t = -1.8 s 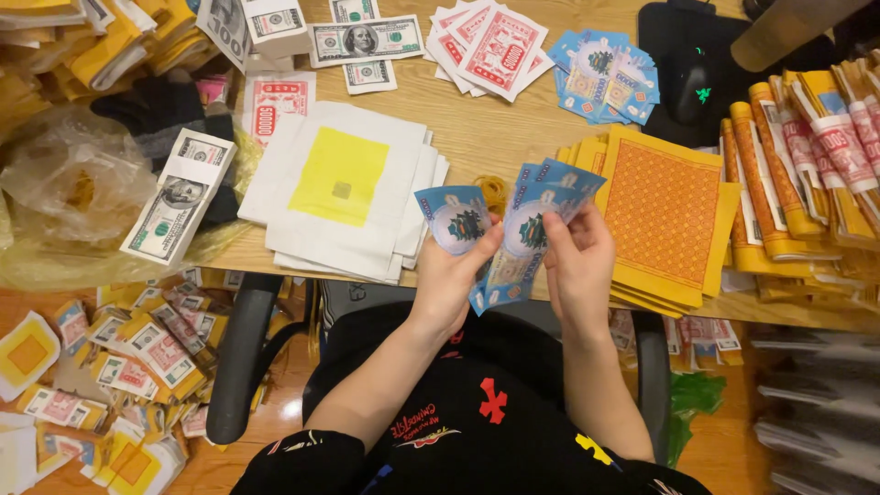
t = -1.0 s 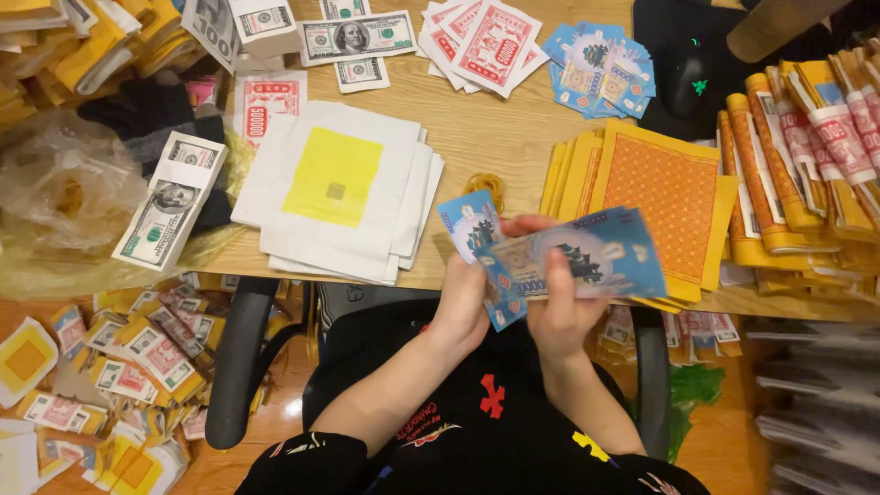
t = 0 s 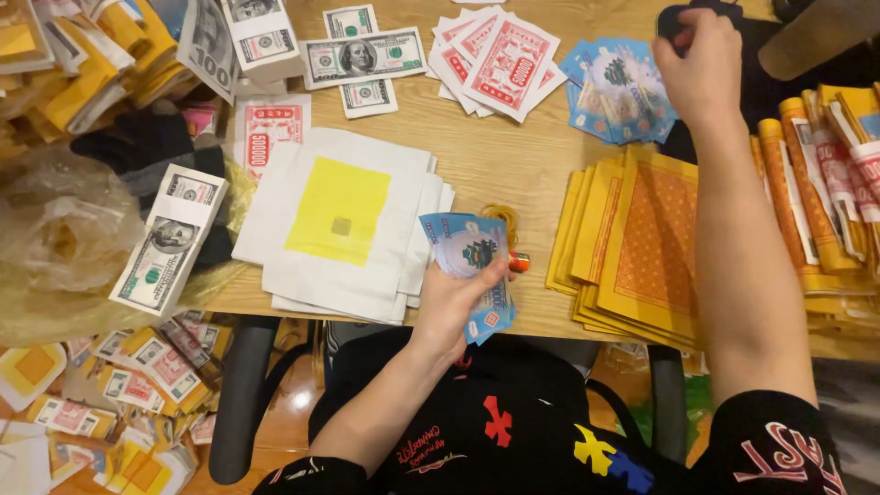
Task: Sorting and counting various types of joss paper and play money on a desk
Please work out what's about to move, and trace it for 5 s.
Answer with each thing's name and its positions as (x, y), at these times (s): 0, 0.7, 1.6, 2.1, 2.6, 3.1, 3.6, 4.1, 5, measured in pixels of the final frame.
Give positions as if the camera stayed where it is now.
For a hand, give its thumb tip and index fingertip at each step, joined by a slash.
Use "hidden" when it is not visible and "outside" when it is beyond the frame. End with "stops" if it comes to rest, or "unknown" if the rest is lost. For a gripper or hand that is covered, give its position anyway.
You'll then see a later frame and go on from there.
stack of blue play banknotes: (474, 264) (480, 290) (461, 267) (470, 285) (468, 276) (469, 282) (472, 270) (474, 272) (485, 262)
small bunch of blue play banknotes: hidden (568, 318) (511, 321) (564, 302) (524, 316) (548, 296) (538, 309) (533, 324) (544, 301)
left hand: (506, 264)/(497, 239) (499, 272)/(513, 276) (523, 299)/(503, 265) (512, 285)/(499, 271) (525, 293)/(507, 274) (520, 292)/(505, 276) (528, 302)/(508, 271) (527, 296)/(504, 269) (501, 268)/(501, 271)
right hand: (658, 38)/(678, 22) (593, 292)/(591, 271) (521, 292)/(530, 289) (595, 274)/(610, 260) (515, 303)/(532, 270) (549, 285)/(557, 272) (532, 286)/(543, 272) (520, 291)/(533, 285) (512, 286)/(534, 270)

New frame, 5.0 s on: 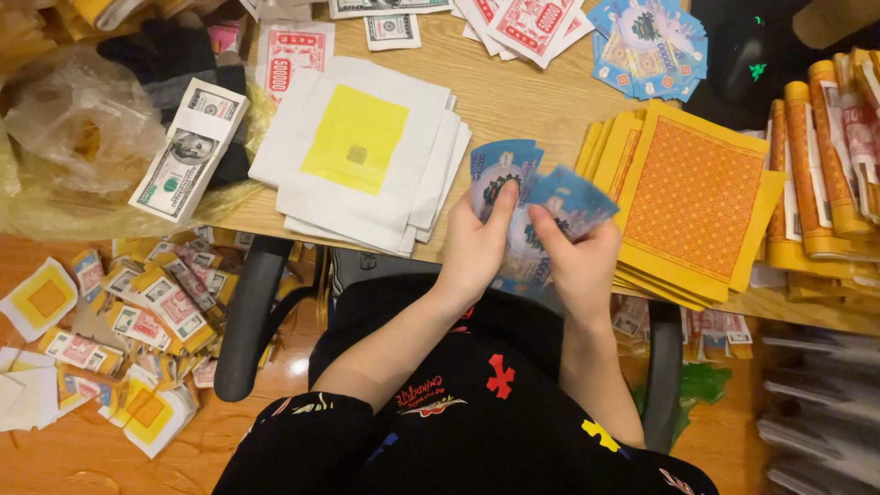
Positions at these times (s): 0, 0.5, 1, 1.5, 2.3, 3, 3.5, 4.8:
stack of blue play banknotes: (502, 179) (512, 179) (492, 201) (485, 170) (479, 157) (468, 170) (477, 176) (489, 170)
small bunch of blue play banknotes: (557, 227) (608, 215) (676, 84) (652, 43) stops
small bunch of blue play banknotes: hidden hidden hidden hidden (531, 181) (529, 188) (528, 193) (578, 175)
left hand: (518, 182)/(517, 192) (518, 190)/(531, 188) (503, 186)/(518, 186) (502, 156)/(505, 153) (489, 172)/(504, 205) (513, 153)/(511, 174) (492, 166)/(506, 204) (491, 173)/(515, 175)
right hand: (526, 210)/(549, 195) (602, 203)/(627, 170) (668, 68)/(673, 54) outside (566, 149)/(562, 178) (530, 162)/(535, 167) (514, 177)/(538, 155) (564, 167)/(582, 125)

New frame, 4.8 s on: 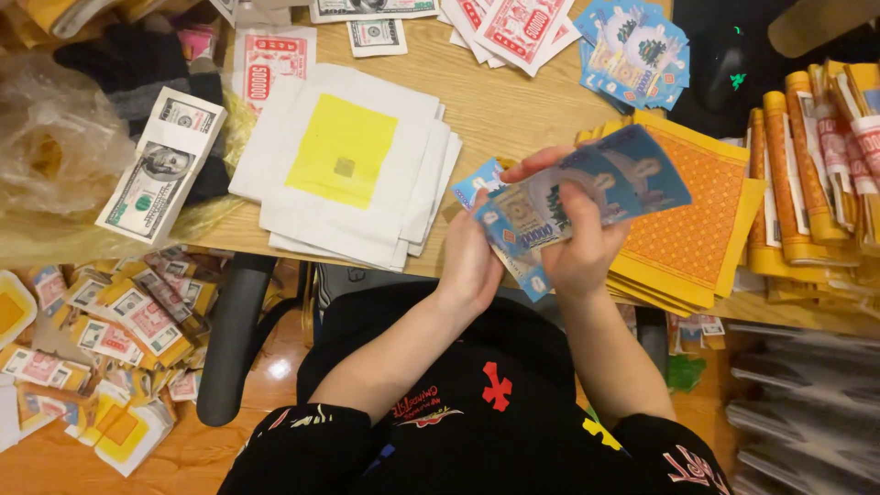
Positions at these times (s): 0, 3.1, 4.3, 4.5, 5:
small bunch of blue play banknotes: (580, 203) (637, 38) stops
white joss paper with yellow square: (342, 151) (342, 151) (351, 138) (428, 133) (451, 135)
orange patterned joss paper: (683, 217) (683, 217) (745, 184) (735, 165) (567, 150)
right hand: (563, 191)/(580, 149) (670, 142)/(663, 127) (804, 198)/(806, 221) (777, 191)/(815, 168) (627, 142)/(641, 113)

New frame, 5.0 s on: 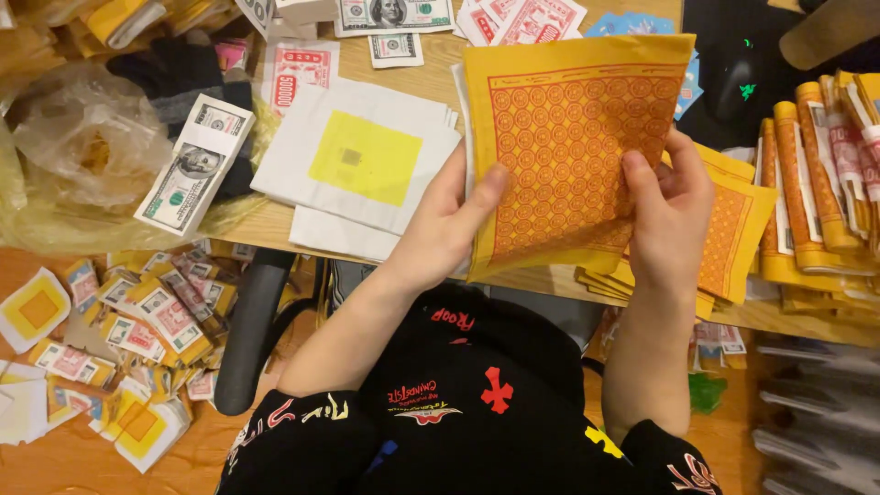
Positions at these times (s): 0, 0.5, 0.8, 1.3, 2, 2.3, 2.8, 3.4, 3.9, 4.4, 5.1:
small bunch of blue play banknotes: (635, 28) (635, 28) (635, 28) (635, 28) (635, 28) (635, 28) (635, 28) (635, 28) (635, 28) (653, 49) (555, 62)
white joss paper with yellow square: (465, 144) (556, 167) (593, 181) hidden hidden hidden hidden hidden hidden hidden hidden
orange patterned joss paper: (575, 158) (616, 293) (625, 87) (579, 260) (561, 262) (558, 188) (606, 177) (566, 189) (588, 168) (505, 185) (497, 126)
play hundred-dollar bill: (393, 12) (393, 12) (393, 12) (393, 12) (393, 12) (393, 12) (411, 8) (561, 69) (582, 189) (499, 198) (485, 150)
left hand: (492, 167)/(498, 117) (567, 245)/(625, 231) (499, 190)/(449, 132) (419, 226)/(493, 244) (564, 243)/(577, 223) (550, 181)/(543, 153) (377, 47)/outside (535, 77)/(553, 66) (539, 201)/(567, 146) (494, 184)/(509, 165) (477, 140)/(480, 123)
right hand: (635, 152)/(649, 125) (693, 224)/(635, 166) (677, 208)/(685, 173) (713, 244)/(678, 241) (637, 157)/(596, 141) (543, 209)/(547, 175) (598, 182)/(583, 145) (595, 167)/(578, 142) (597, 165)/(598, 137) (658, 82)/(660, 41) (554, 118)/(540, 118)

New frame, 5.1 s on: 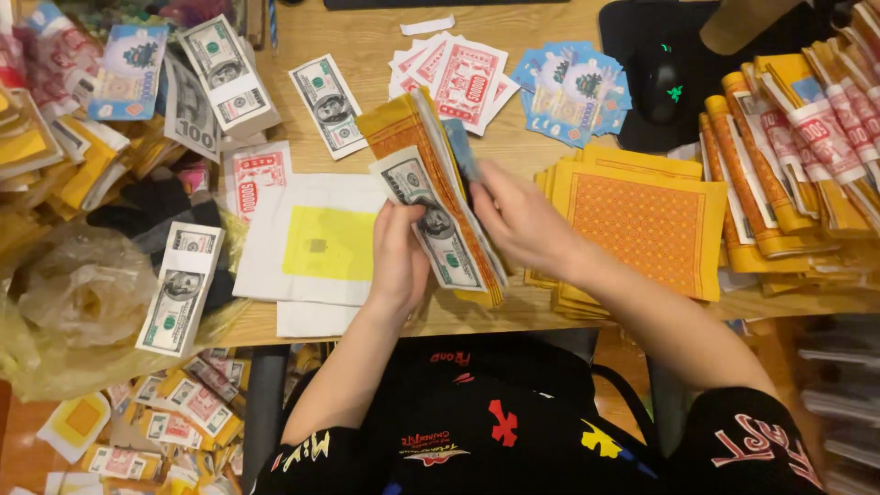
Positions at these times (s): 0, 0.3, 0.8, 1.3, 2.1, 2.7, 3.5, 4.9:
orange patterned joss paper: (437, 195) (417, 206) (390, 229) (384, 230) (429, 236) (369, 212) (416, 210) (434, 308)
play hundred-dollar bill: (429, 223) (410, 231) (374, 248) (363, 248) (408, 252) (355, 230) (380, 273) (442, 355)
red and white 500000 joss note: (467, 80) (467, 80) (466, 84) (470, 81) (460, 245) (409, 193) (427, 261) (460, 351)
left hand: (421, 212)/(420, 197) (408, 217)/(408, 199) (372, 240)/(362, 247) (368, 241)/(356, 250) (398, 221)/(413, 208) (363, 209)/(358, 196) (396, 255)/(386, 220) (335, 286)/(332, 280)
right hand: (481, 185)/(470, 185) (445, 207)/(431, 207) (472, 78)/(511, 86) (480, 80)/(498, 74) (456, 218)/(450, 208) (412, 346)/(388, 241) (438, 252)/(438, 224) (448, 346)/(445, 327)

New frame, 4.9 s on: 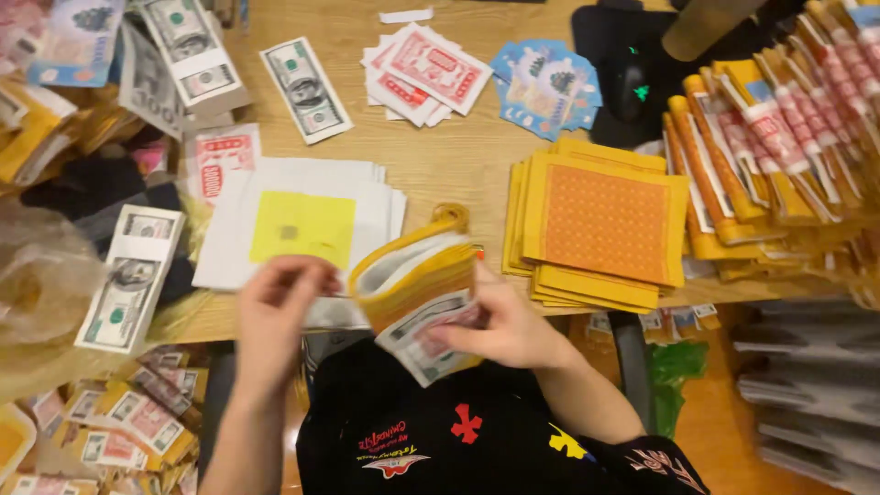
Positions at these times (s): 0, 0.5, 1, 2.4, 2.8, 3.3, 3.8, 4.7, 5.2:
white joss paper with yellow square: (413, 257) (425, 192) (446, 206) hidden (454, 135) hidden hidden hidden hidden
orange patterned joss paper: (419, 292) (434, 271) (444, 299) (435, 254) (430, 212) (132, 422) hidden hidden hidden
play hundred-dollar bill: (433, 334) (436, 299) (437, 320) hidden (411, 260) (132, 445) hidden hidden hidden
red and white 500000 joss note: (447, 334) (451, 296) (453, 329) hidden (407, 268) (150, 447) hidden hidden hidden
white joss paper with yellow square: (303, 228) (303, 228) (303, 228) (303, 228) (303, 228) (303, 228) (303, 228) (292, 197) (517, 197)
orange patterned joss paper: (605, 223) (605, 223) (605, 223) (605, 223) (605, 223) (605, 223) (605, 231) (608, 201) (616, 182)
left hand: (313, 272)/(309, 267) (436, 285)/(432, 268) (439, 295)/(450, 287) (363, 302)/(409, 242) (313, 260)/(281, 214) (105, 431)/(121, 413) (187, 373)/(202, 369) (256, 193)/(230, 241) (564, 273)/(526, 191)
right hand: (434, 330)/(431, 311) (433, 293)/(439, 280) (510, 263)/(491, 250) (461, 254)/(505, 189) (424, 234)/(475, 145) (538, 207)/(539, 191) (676, 229)/(676, 216) (612, 239)/(598, 212) (556, 274)/(558, 204)

